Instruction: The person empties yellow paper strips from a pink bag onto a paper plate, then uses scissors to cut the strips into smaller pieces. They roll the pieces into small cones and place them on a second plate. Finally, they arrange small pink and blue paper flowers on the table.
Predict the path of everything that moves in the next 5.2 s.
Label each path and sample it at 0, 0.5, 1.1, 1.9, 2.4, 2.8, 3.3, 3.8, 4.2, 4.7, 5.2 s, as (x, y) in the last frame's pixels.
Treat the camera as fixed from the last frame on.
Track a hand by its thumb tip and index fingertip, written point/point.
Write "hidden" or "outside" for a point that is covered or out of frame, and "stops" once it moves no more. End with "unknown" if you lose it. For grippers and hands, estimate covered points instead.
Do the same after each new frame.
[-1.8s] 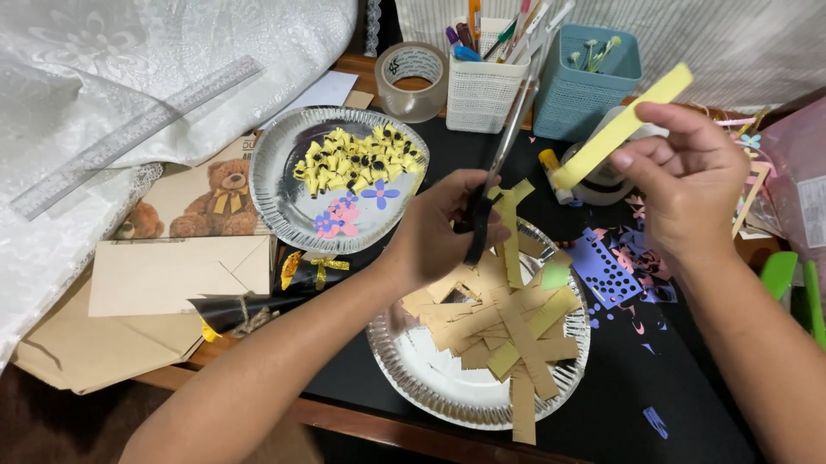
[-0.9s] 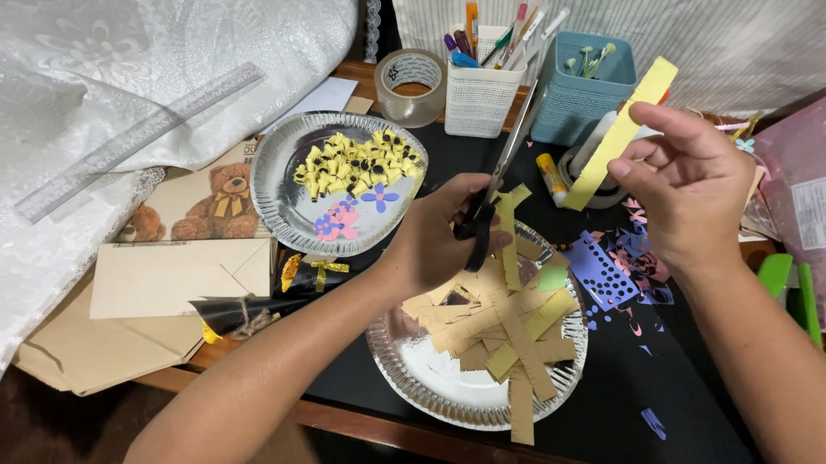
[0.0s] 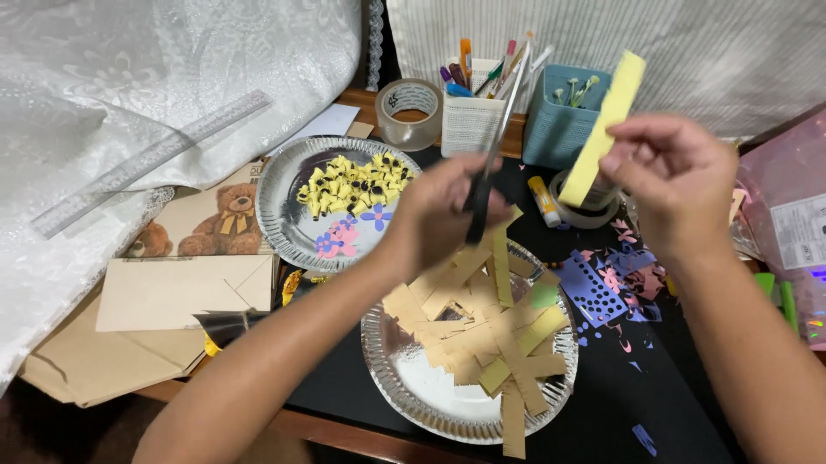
black-handled scissors: (490, 161) (528, 32) (531, 70) (512, 60) (529, 79) (499, 88) (495, 84) (497, 86) (496, 93) stops
fringed yellow paper strip: (604, 129) (595, 103) (553, 159) (560, 133) (507, 236) stops
left hand: (507, 217)/(501, 162) (558, 88)/(544, 26) (537, 140)/(538, 92) (533, 121)/(532, 72) (525, 146)/(529, 97) (500, 153)/(491, 109) (494, 149)/(486, 108) (495, 155)/(485, 110) (493, 161)/(483, 115) stops
right hand: (601, 159)/(610, 138) (588, 126)/(610, 110) (563, 172)/(557, 164) (593, 142)/(596, 118) (665, 107)/(663, 97) (630, 143)/(622, 122) (662, 123)/(667, 100) (535, 230)/(547, 223) (524, 247)/(516, 243) (492, 271)/(464, 257) (499, 253)/(468, 251)

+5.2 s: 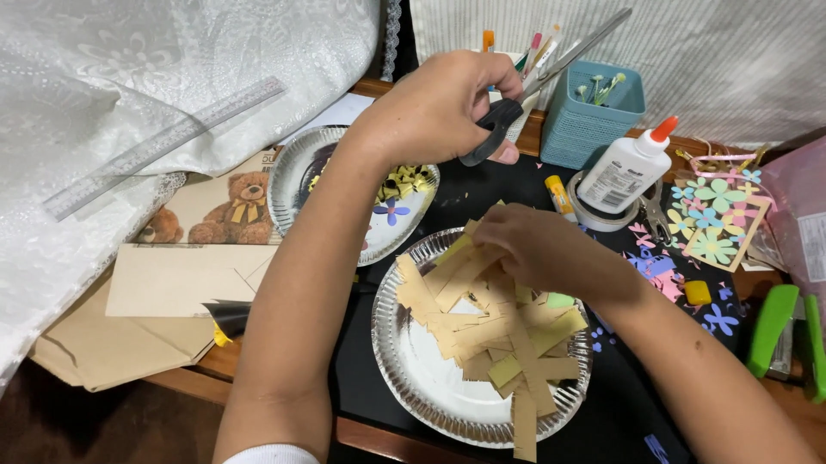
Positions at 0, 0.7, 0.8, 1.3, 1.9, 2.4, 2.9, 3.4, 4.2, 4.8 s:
black-handled scissors: (527, 93) (533, 99) (530, 95) (519, 88) (521, 90) (521, 89) (521, 90) (541, 87) (497, 224) (452, 227)
rolled yellow paper flower with black center: hidden hidden (481, 288) (480, 294) (475, 284) (475, 264) (489, 248) (561, 157) (633, 149) (604, 189)
bunch of tan and yellow paper strips: (521, 342) (521, 342) (522, 341) (531, 339) (528, 332) (528, 325) (527, 332) stops
left hand: (516, 160)/(510, 114) (523, 168)/(515, 118) (521, 166)/(513, 117) (515, 159)/(508, 104) (516, 161)/(509, 106) (515, 160)/(509, 106) (515, 160)/(506, 113) (524, 166)/(524, 116) (469, 254)/(472, 238) (431, 253)/(437, 248)
right hand: (512, 255)/(480, 251) (461, 308)/(467, 297) (462, 307)/(466, 290) (474, 292)/(479, 296) (483, 280)/(481, 287) (479, 268)/(473, 264) (489, 255)/(488, 247) (559, 177)/(572, 165) (628, 159)/(625, 165) (607, 199)/(610, 200)

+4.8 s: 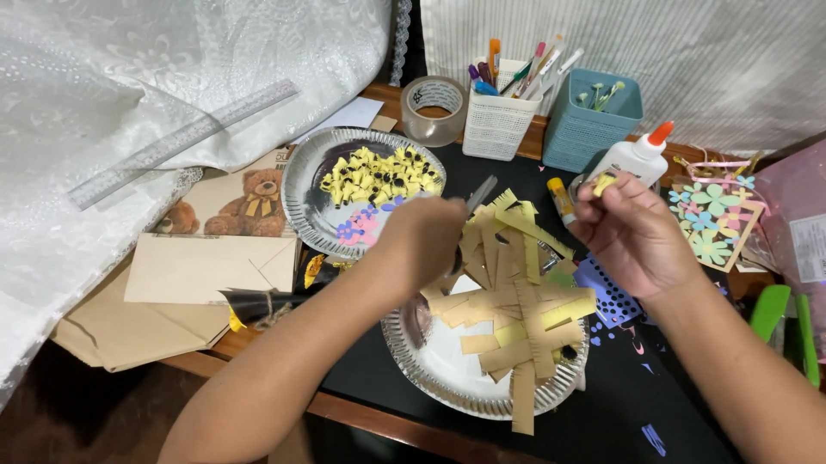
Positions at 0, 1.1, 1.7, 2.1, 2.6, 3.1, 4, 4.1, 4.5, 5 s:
black-handled scissors: (460, 219) hidden (455, 265) stops
rolled yellow paper flower with black center: (603, 184) (603, 240) (612, 152) (632, 158) (624, 164) (613, 171) (601, 177) stops
left hand: (437, 246)/(443, 241) (599, 277)/(600, 218) (606, 168)/(616, 160) (637, 163)/(637, 158) (624, 173)/(628, 162) (610, 167)/(622, 160) (606, 168)/(608, 169) (605, 168)/(607, 168) (595, 179)/(607, 172) (613, 185)/(604, 172)
right hand: (606, 194)/(609, 195) (617, 242)/(591, 238) (612, 168)/(612, 161) (639, 165)/(637, 151) (617, 177)/(632, 160) (618, 183)/(624, 162) (611, 180)/(615, 171) (615, 177)/(614, 172) (613, 177)/(615, 172) (598, 185)/(611, 172)

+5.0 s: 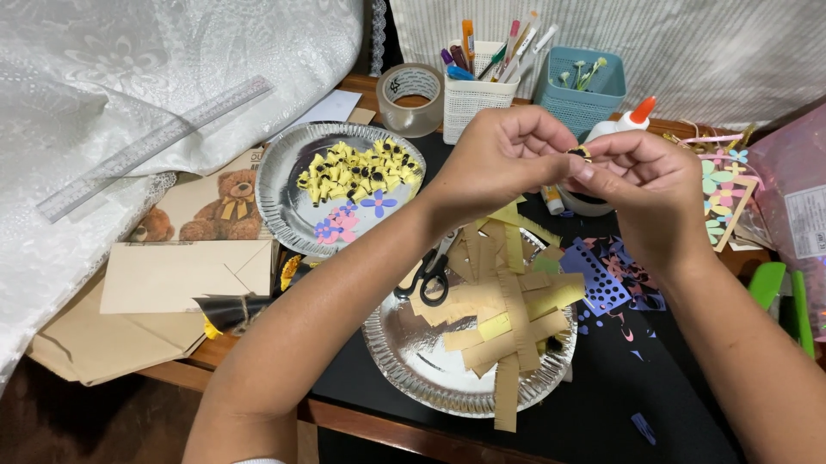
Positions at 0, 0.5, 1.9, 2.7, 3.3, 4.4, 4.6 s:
rolled yellow paper flower with black center: (580, 155) (576, 160) (576, 159) (536, 180) (516, 229) (507, 180) (501, 182)
left hand: (586, 169)/(578, 155) (569, 156)/(577, 154) (577, 155)/(577, 152) (532, 177)/(536, 170) (510, 230)/(513, 225) (499, 180)/(503, 170) (493, 183)/(498, 175)
right hand: (576, 168)/(589, 154) (582, 167)/(588, 154) (579, 163)/(586, 153) (538, 177)/(540, 170) (518, 232)/(523, 222) (510, 180)/(511, 170) (501, 190)/(503, 175)

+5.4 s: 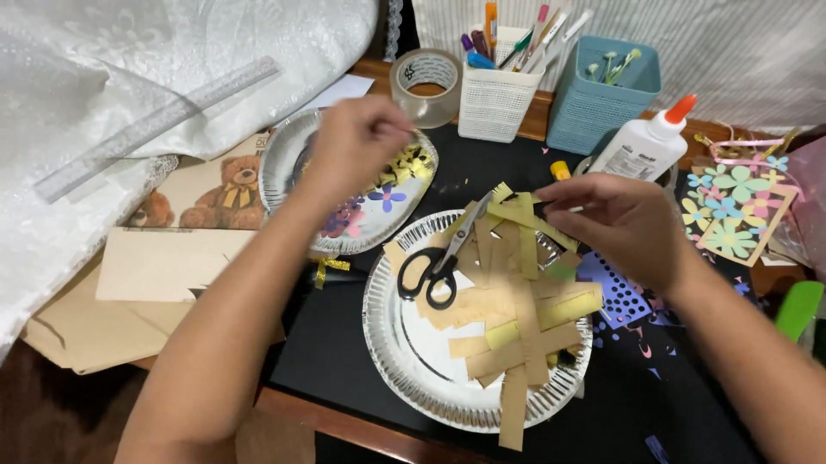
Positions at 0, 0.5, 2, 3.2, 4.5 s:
left hand: (408, 137)/(417, 137) (348, 164)/(363, 161) (464, 216)/(504, 204) (526, 231)/(528, 191) (306, 132)/(320, 135)
right hand: (552, 218)/(543, 196) (579, 278)/(559, 248) (590, 252)/(579, 232) (528, 235)/(540, 200) (560, 216)/(553, 195)

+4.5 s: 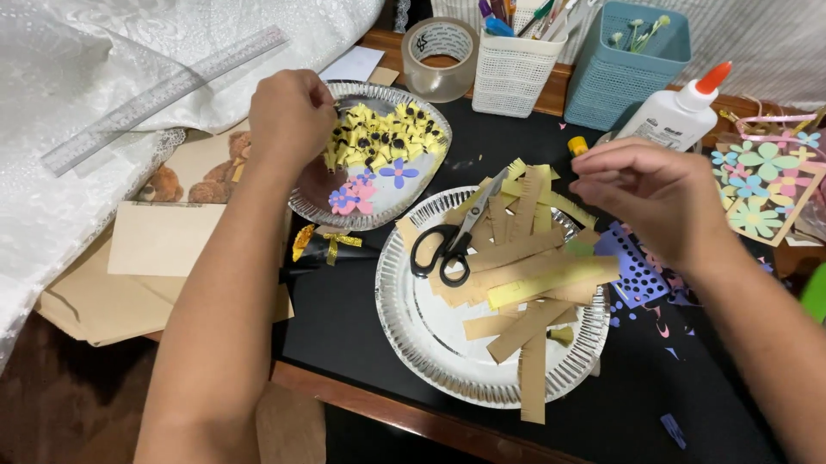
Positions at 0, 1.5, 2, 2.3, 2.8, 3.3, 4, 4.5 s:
bunch of tan and yellow paper strips: (539, 281) (539, 281) (539, 281) (539, 281) (539, 281) (539, 281) (531, 286) (521, 255)
left hand: (317, 109)/(331, 112) (404, 144)/(402, 155) (416, 140)/(406, 153) (415, 143)/(408, 154) (416, 145)/(409, 154) (420, 147)/(410, 155) (493, 225)/(465, 206) (466, 225)/(463, 203)
right hand: (581, 194)/(574, 173) (655, 173)/(647, 146) (750, 140)/(745, 111) (758, 149)/(752, 122) (734, 156)/(727, 134) (726, 160)/(717, 138) (547, 332)/(502, 251) (549, 250)/(527, 243)

